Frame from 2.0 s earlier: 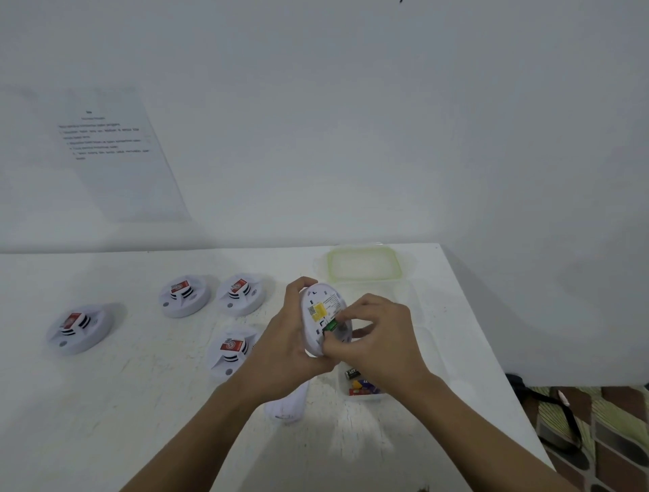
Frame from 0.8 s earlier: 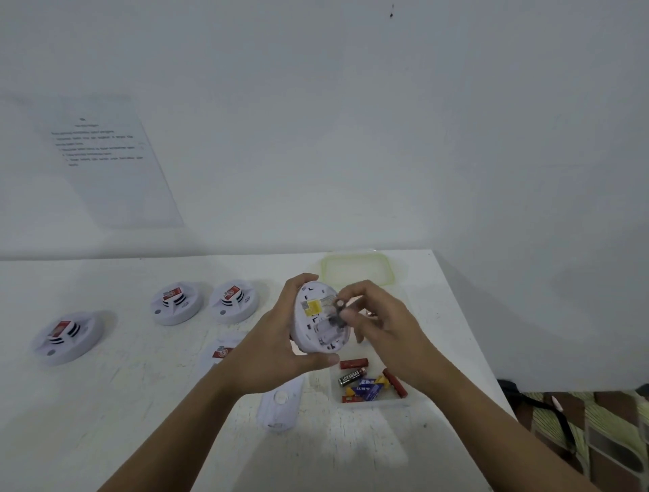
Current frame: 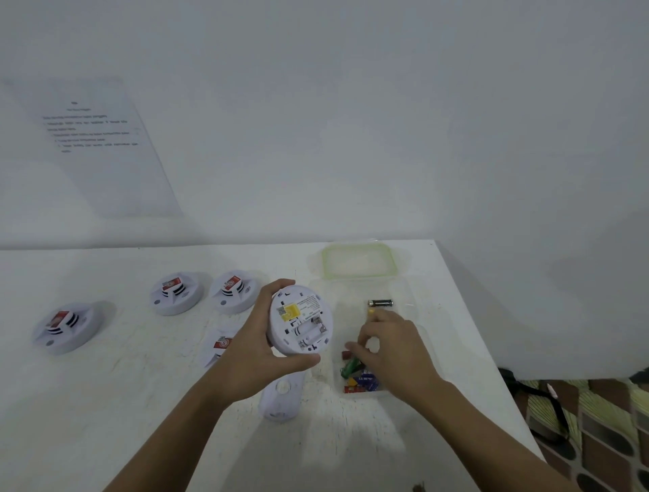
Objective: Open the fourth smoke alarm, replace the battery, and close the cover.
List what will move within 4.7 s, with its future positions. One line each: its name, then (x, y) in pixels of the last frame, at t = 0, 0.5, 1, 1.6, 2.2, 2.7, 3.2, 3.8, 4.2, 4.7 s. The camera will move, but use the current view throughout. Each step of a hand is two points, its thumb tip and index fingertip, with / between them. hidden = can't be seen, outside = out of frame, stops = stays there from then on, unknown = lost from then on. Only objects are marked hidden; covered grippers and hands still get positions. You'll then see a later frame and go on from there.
round white smoke alarm: (300, 321) (308, 306) (311, 294) (302, 298) (288, 313) (287, 322) (291, 315) (304, 309) (294, 302) (308, 294)
blue and yellow battery: hidden (382, 314) (373, 315) (371, 292) (326, 300) (302, 321) (296, 325) (311, 314) (301, 308) (315, 297)
left hand: (318, 360)/(297, 286) (324, 342)/(306, 274) (328, 327)/(309, 264) (319, 333)/(300, 267) (312, 354)/(286, 277) (313, 361)/(286, 287) (313, 351)/(291, 280) (322, 347)/(306, 275) (313, 338)/(294, 269) (328, 325)/(311, 264)
right hand: (345, 343)/(359, 349) (384, 296)/(378, 301) (381, 311)/(373, 306) (371, 290)/(367, 292) (331, 295)/(342, 293) (307, 316)/(312, 314) (295, 325)/(293, 313) (301, 326)/(329, 301) (359, 285)/(366, 290) (372, 312)/(369, 305)

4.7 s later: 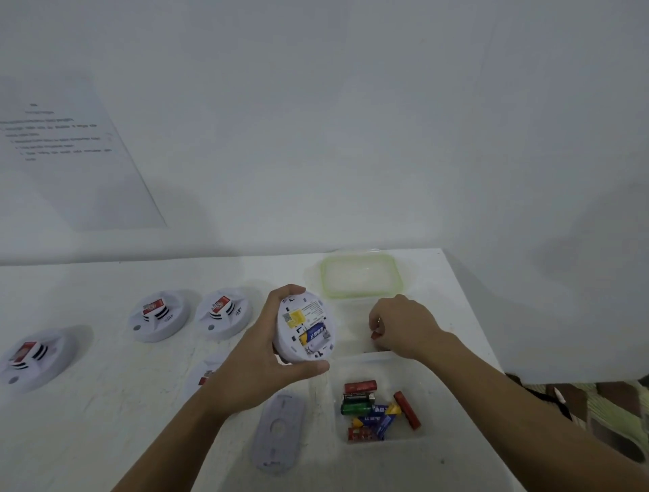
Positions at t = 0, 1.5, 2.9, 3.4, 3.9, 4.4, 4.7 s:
round white smoke alarm: (305, 328) (274, 348) (173, 394) (176, 376) (175, 360) (184, 351) (190, 343)
white oblong cover plate: (278, 430) (278, 430) (267, 426) (223, 334) (185, 352) (184, 349) (183, 342)
blue and yellow battery: (312, 332) (285, 353) (180, 399) (186, 384) (174, 378) hidden hidden
blue and yellow battery: hidden (291, 367) (174, 417) (177, 402) (170, 395) hidden hidden
left hand: (329, 366)/(307, 292) (306, 393)/(268, 301) (193, 439)/(169, 350) (197, 421)/(180, 333) (195, 405)/(183, 316) (207, 399)/(181, 304) (210, 386)/(180, 302)
right hand: (377, 336)/(373, 327) (309, 348)/(299, 363) (261, 427)/(264, 392) (218, 331)/(201, 323) (190, 373)/(191, 350) (177, 369)/(183, 327) (172, 364)/(183, 322)

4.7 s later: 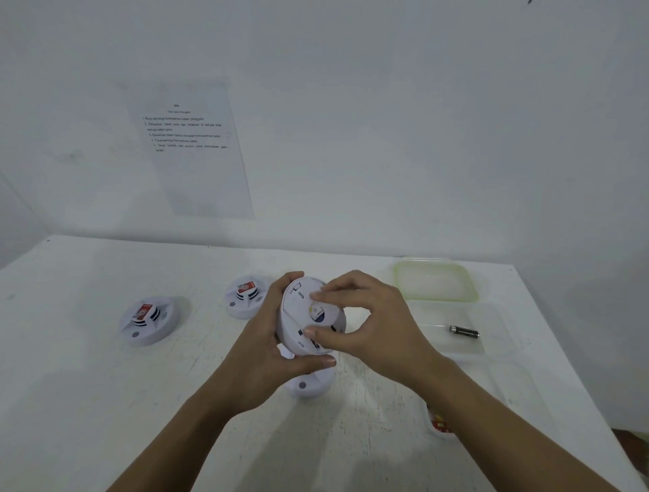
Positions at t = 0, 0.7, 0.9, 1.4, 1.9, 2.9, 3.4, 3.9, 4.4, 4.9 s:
round white smoke alarm: (311, 317) (316, 311) (317, 311) (320, 313) (319, 309) (329, 324) (332, 322) (329, 308) (329, 315) (315, 314)
white oblong cover plate: (316, 312) (320, 308) (323, 308) (325, 309) (323, 306) (335, 320) (338, 318) (336, 305) (335, 313) (329, 311)
left hand: (330, 355)/(302, 280) (336, 348)/(303, 275) (338, 348)/(309, 274) (340, 350)/(313, 275) (337, 355)/(314, 272) (355, 362)/(331, 282) (356, 359)/(334, 281) (350, 341)/(332, 270) (348, 346)/(328, 292) (340, 356)/(308, 276)
right hand: (308, 330)/(313, 296) (302, 315)/(318, 277) (305, 311)/(317, 279) (304, 311)/(322, 276) (335, 307)/(333, 282) (316, 308)/(334, 301) (323, 327)/(335, 301) (320, 311)/(324, 279) (319, 305)/(333, 282) (323, 292)/(326, 275)

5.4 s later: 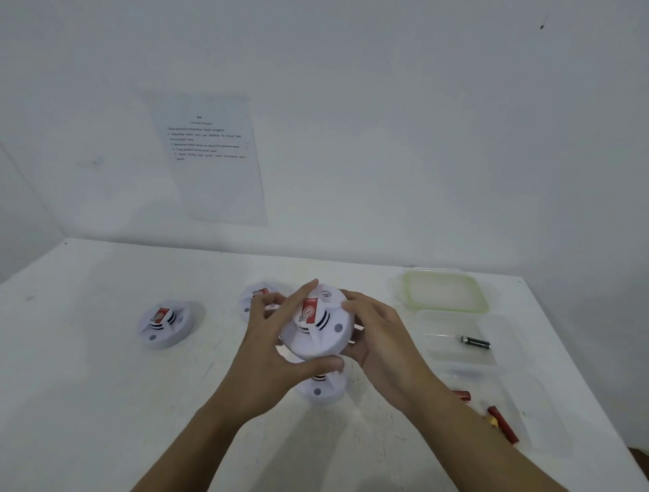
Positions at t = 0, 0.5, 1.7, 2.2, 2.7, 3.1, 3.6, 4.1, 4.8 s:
round white smoke alarm: (317, 322) (283, 309) (271, 317) (269, 315) (263, 316) (256, 318) (242, 324) (241, 337) (236, 348)
left hand: (344, 364)/(312, 285) (284, 335)/(272, 279) (270, 341)/(271, 295) (268, 339)/(271, 294) (263, 340)/(265, 293) (255, 342)/(257, 294) (239, 350)/(240, 296) (238, 361)/(238, 308) (232, 372)/(231, 323)
right hand: (345, 304)/(323, 297) (306, 315)/(304, 282) (278, 343)/(287, 293) (276, 342)/(282, 296) (271, 342)/(278, 295) (263, 350)/(271, 298) (248, 355)/(260, 303) (244, 366)/(259, 313) (238, 377)/(253, 327)

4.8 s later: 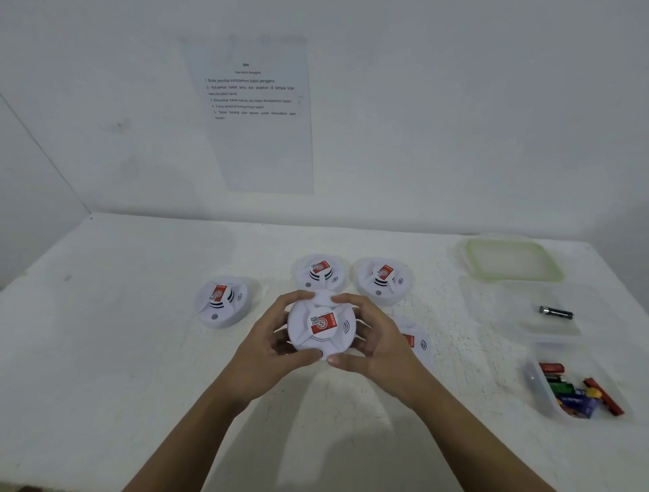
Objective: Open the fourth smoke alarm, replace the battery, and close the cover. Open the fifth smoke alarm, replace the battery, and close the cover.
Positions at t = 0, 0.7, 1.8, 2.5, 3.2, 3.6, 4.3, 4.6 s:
round white smoke alarm: (223, 300) (223, 300) (223, 300) (222, 298) (241, 279) (321, 256) (481, 282) (512, 304)
left hand: (322, 352)/(313, 301) (318, 356)/(310, 304) (308, 349)/(298, 306) (230, 293)/(220, 276) (253, 293)/(245, 255) (320, 257)/(327, 224) (473, 295)/(466, 242) (550, 357)/(496, 261)
right hand: (327, 357)/(334, 304) (323, 360)/(329, 309) (310, 356)/(312, 317) (252, 295)/(253, 271) (275, 271)/(263, 263) (348, 236)/(330, 235) (487, 255)/(485, 254) (525, 281)/(531, 274)

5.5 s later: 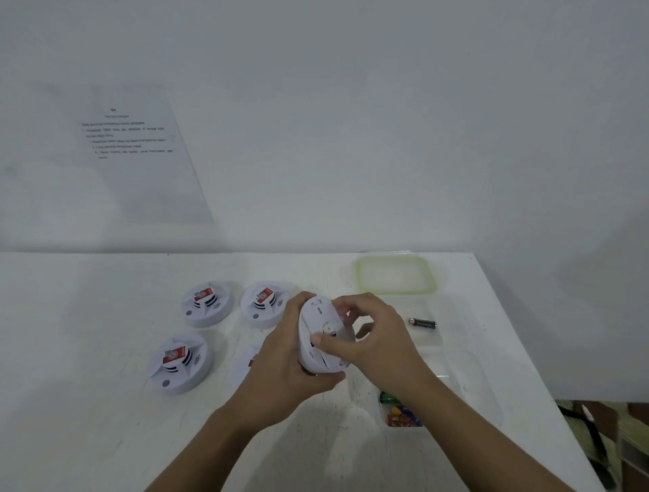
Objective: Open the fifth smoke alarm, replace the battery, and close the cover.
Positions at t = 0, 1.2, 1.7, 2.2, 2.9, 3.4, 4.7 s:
round white smoke alarm: (326, 335) (303, 335) (310, 340) (309, 335) (302, 336) (304, 347) (308, 348)
left hand: (350, 368)/(328, 303) (324, 375)/(304, 298) (331, 378)/(319, 308) (332, 374)/(317, 300) (323, 376)/(307, 297) (329, 385)/(314, 314) (328, 384)/(315, 316)
right hand: (313, 337)/(330, 304) (304, 337)/(315, 309) (305, 360)/(314, 320) (304, 353)/(308, 312) (302, 356)/(301, 302) (297, 355)/(310, 323) (303, 357)/(313, 326)

